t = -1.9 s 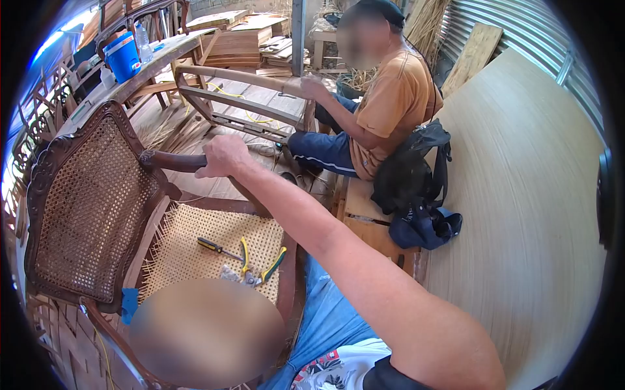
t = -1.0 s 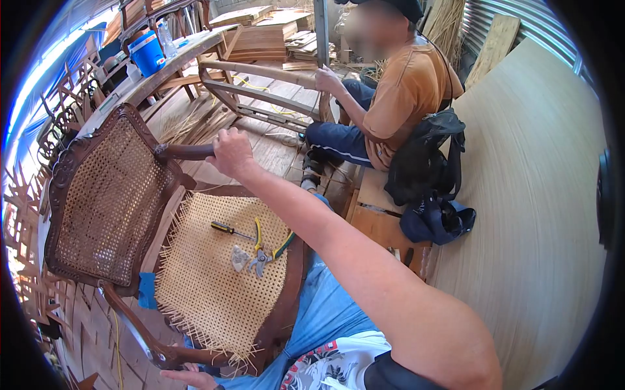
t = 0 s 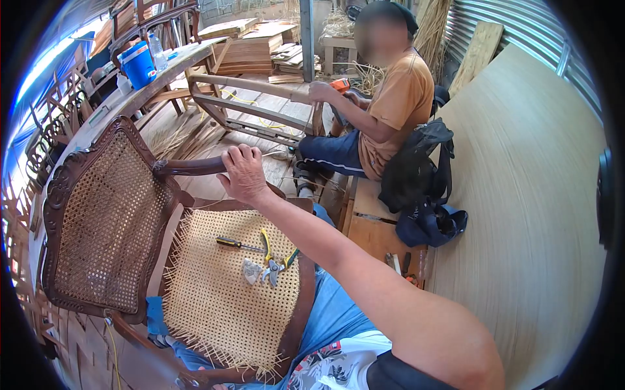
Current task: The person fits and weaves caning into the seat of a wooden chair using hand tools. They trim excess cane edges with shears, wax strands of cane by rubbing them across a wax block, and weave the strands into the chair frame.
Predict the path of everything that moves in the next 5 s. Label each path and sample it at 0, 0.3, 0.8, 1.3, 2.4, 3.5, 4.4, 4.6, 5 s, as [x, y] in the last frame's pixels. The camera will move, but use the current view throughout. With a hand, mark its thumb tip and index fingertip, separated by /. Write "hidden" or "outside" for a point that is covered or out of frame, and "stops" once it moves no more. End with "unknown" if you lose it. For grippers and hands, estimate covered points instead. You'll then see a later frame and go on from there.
wooden armchair with cane seat: [210, 268] [208, 264] [200, 291] [217, 292] stops
small metal knife blade: hidden hidden [178, 373] [197, 353] [217, 358] [198, 361] [212, 366] [214, 361] [213, 352]
left hand: outside/[203, 380] [181, 385]/[193, 368] [181, 363]/[185, 363] [201, 353]/[204, 359] [223, 358]/[219, 356] [202, 354]/[207, 357] [218, 359]/[209, 354] [220, 359]/[208, 352] [219, 358]/[210, 349]
right hand: [220, 178]/[226, 155] [231, 151]/[233, 150] [246, 186]/[249, 180] [215, 317]/[212, 314] [224, 323]/[223, 320] stops

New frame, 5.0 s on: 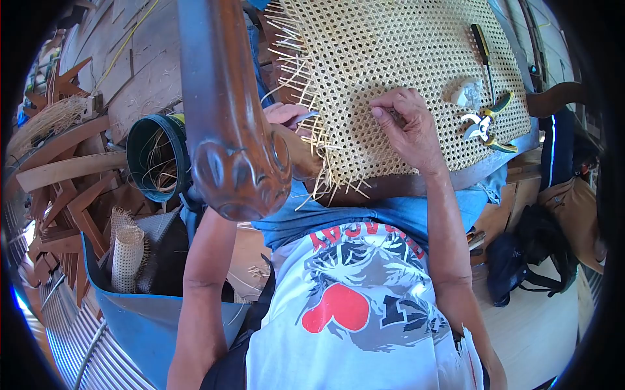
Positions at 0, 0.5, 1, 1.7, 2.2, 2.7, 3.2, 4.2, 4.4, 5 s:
wooden armchair with cane seat: [391, 63] [391, 63] [396, 45] [420, 32] [406, 23] [435, 29] [453, 39] [459, 36] stops
yellow and green handled shears: [487, 125] [487, 125] [487, 125] [487, 125] [487, 125] [487, 125] [487, 125] [487, 125] [411, 134] [454, 47]
long thin cane strand: hidden hidden hidden hidden hidden [518, 58] [518, 58] [546, 46] hidden hidden
small metal knife blade: [303, 117] hidden hidden hidden hidden hidden [469, 4] hidden hidden hidden
left hand: [302, 134]/[304, 109] [215, 104]/[228, 96] [257, 154]/[254, 140] [153, 158]/[222, 65] [116, 26]/outside [112, 17]/outside [471, 1]/outside unknown
right hand: [377, 111]/[376, 106] [378, 112]/[379, 107] [418, 122]/[414, 104] [579, 108]/[566, 95] [554, 140]/[542, 132] [538, 176]/[525, 170] [540, 178]/[525, 168] [440, 203]/[479, 174] [410, 173]/[446, 125] [481, 36]/[467, 50]

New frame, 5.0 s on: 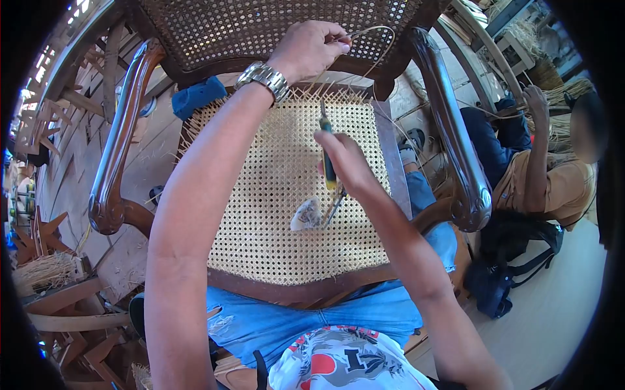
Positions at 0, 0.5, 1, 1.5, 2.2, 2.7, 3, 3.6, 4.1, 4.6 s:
yellow and green handled shears: [327, 146] [311, 119] [295, 251] [320, 294] stops
whitish wax block: [307, 215] [307, 215] [307, 215] [307, 215] [307, 215] [307, 215] [307, 215] [307, 215] [308, 212] [257, 317]
long thin cane strand: [386, 28] [385, 29] [325, 24] [311, 238] [170, 330] [265, 317] [207, 296] [102, 385] [230, 304] [222, 326]
small metal knife blade: [342, 38] [343, 41] [259, 48] hidden hidden hidden hidden hidden hidden [218, 368]
left hand: [347, 48]/[343, 43] [350, 51]/[347, 45] [287, 62]/[283, 71] [244, 326]/[243, 322] [172, 353]/[175, 360] [238, 347]/[232, 347] [142, 365]/[145, 369] unknown
right hand: [319, 137]/[323, 153] [302, 99]/[314, 117] [312, 271]/[307, 229] [275, 318]/[270, 299] [383, 179]/[380, 179] [293, 314]/[290, 307] [331, 184]/[329, 181] [156, 240]/[148, 191] [305, 212]/[298, 200] [255, 316]/[246, 304]

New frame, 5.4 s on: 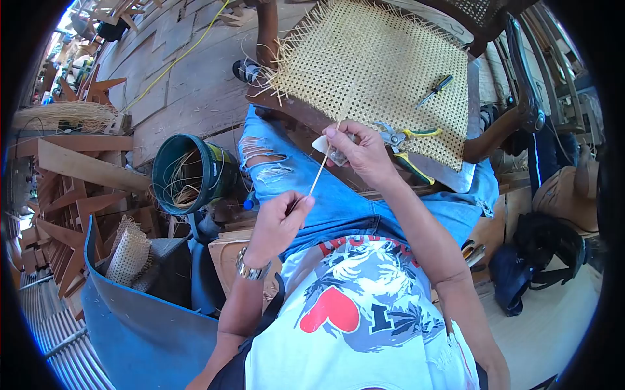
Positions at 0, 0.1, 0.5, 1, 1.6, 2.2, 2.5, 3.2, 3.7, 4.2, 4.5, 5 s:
whitish wax block: [330, 149] [320, 158] [328, 171] [401, 107] [420, 126] [361, 120] [431, 137] [381, 126] [431, 117] [376, 132] [404, 134] [358, 160]
long thin cane strand: [320, 172] [316, 174] [308, 182] [334, 146] [325, 116] [402, 95] [291, 102] [418, 104] [211, 102] [411, 114] [350, 123] [271, 28]
small metal knife blade: [291, 206] [292, 205] [297, 202] [135, 124] [239, 120] hidden hidden hidden [171, 79] [264, 97] [313, 113] [295, 93]
left hand: [313, 196]/[307, 211] [307, 196]/[302, 211] [289, 188]/[288, 189] [149, 126]/[138, 127] [224, 128]/[228, 124] [349, 125]/[337, 126] [175, 105]/[181, 104] [364, 136]/[358, 140] [171, 65]/[182, 60] [375, 137]/[367, 144] [313, 119]/[300, 122] [250, 65]/[247, 66]
right hand: [328, 132]/[325, 142] [318, 141]/[316, 152] [340, 132]/[326, 148] [422, 79]/[404, 88] [427, 97]/[413, 107] [382, 95]/[366, 107] [448, 112]/[436, 120] [402, 102]/[386, 111] [453, 101]/[440, 101] [392, 121]/[384, 118] [423, 112]/[409, 117] [365, 157]/[357, 144]

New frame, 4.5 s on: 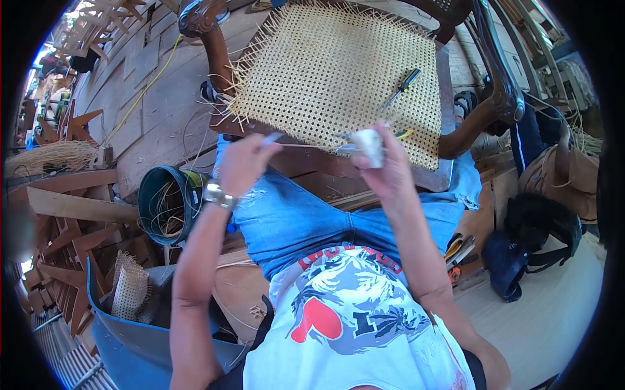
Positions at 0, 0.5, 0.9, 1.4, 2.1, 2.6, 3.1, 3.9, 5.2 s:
whitish wax block: [367, 147] [317, 186] [305, 108] [296, 135] [308, 143] [395, 134] [399, 165] [390, 155] [412, 118]
long thin cane strand: [308, 146] [211, 62] [301, 120] [334, 135] [283, 140] [307, 132] [325, 154] [440, 176] [333, 148]
small metal knife blade: [271, 138] [244, 128] [209, 117] [252, 138] [164, 143] [126, 149] [245, 147] hidden hidden
left hand: [271, 146]/[261, 150] [197, 106]/[196, 106] [243, 118]/[246, 119] [280, 140]/[274, 141] [266, 139]/[265, 136] [136, 151]/[138, 160] [244, 152]/[240, 148] [387, 160]/[382, 154] [300, 108]/[297, 109]
right hand: [384, 122]/[369, 130] [322, 186]/[314, 171] [295, 114]/[297, 94] [302, 127]/[291, 118] [325, 124]/[311, 124] [415, 124]/[401, 117] [420, 152]/[402, 145] [405, 146]/[393, 139] [361, 152]/[331, 149]

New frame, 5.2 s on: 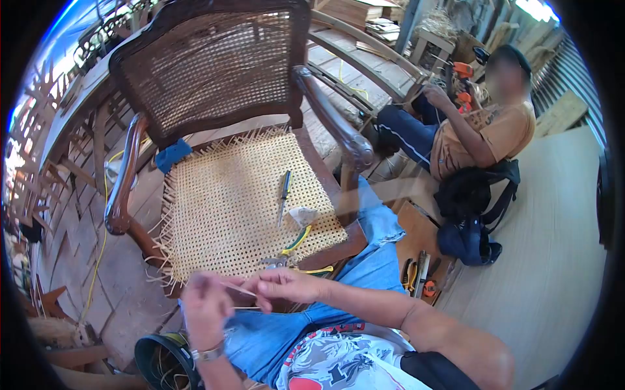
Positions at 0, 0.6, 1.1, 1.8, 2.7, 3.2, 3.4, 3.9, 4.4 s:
long thin cane strand: [244, 291] [341, 264] [417, 228] [425, 198] [406, 194] [376, 272] [392, 276] [437, 267] [439, 258]
small metal knife blade: hidden hidden hidden hidden hidden [215, 276] [235, 284] [289, 279] [290, 262]
left hand: [209, 279]/[209, 279] [125, 281]/[128, 279] [176, 263]/[184, 262] [195, 273]/[193, 255] [264, 268]/[267, 268] [229, 265]/[230, 265] [253, 274]/[251, 275] [309, 275]/[307, 272] [308, 258]/[308, 254]
right hand: [263, 284]/[247, 289] [414, 228]/[420, 225] [466, 207]/[471, 202] [375, 261]/[379, 245] [374, 272]/[373, 269] [425, 275]/[427, 274] [415, 268]/[414, 255] [348, 294]/[345, 287] [367, 270]/[362, 277]

